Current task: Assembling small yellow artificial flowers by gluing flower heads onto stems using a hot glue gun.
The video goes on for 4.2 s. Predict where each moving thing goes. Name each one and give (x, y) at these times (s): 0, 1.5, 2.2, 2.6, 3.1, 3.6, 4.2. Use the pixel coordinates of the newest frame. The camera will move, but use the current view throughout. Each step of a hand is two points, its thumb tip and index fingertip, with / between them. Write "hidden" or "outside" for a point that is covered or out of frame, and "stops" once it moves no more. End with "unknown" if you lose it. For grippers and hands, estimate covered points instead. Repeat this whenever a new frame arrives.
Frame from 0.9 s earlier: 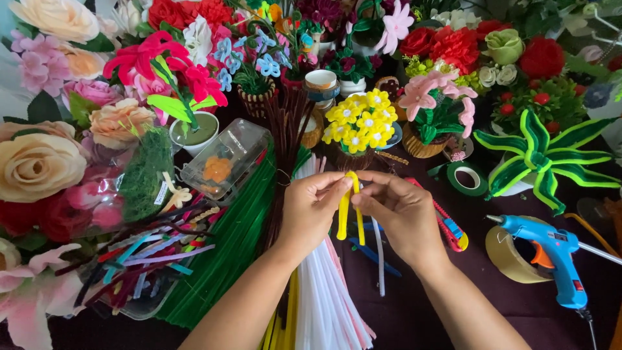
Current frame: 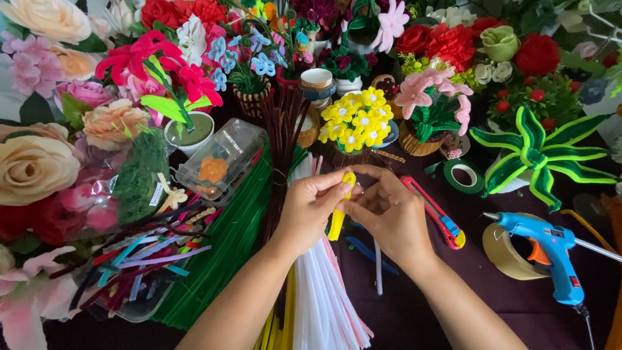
folded yellow pipe cleaner: (341, 204) (328, 187) (329, 175) (323, 173) (318, 170) (314, 167) (324, 177)
left hand: (352, 190)/(354, 168) (328, 167)/(330, 144) (268, 144)/(293, 148) (326, 161)/(330, 149) (321, 159)/(328, 148) (315, 156)/(321, 144) (328, 170)/(329, 152)
right hand: (340, 205)/(357, 170) (348, 188)/(329, 192) (337, 201)/(335, 225) (352, 185)/(332, 211) (342, 198)/(333, 217) (355, 213)/(363, 195) (371, 262)/(377, 239)

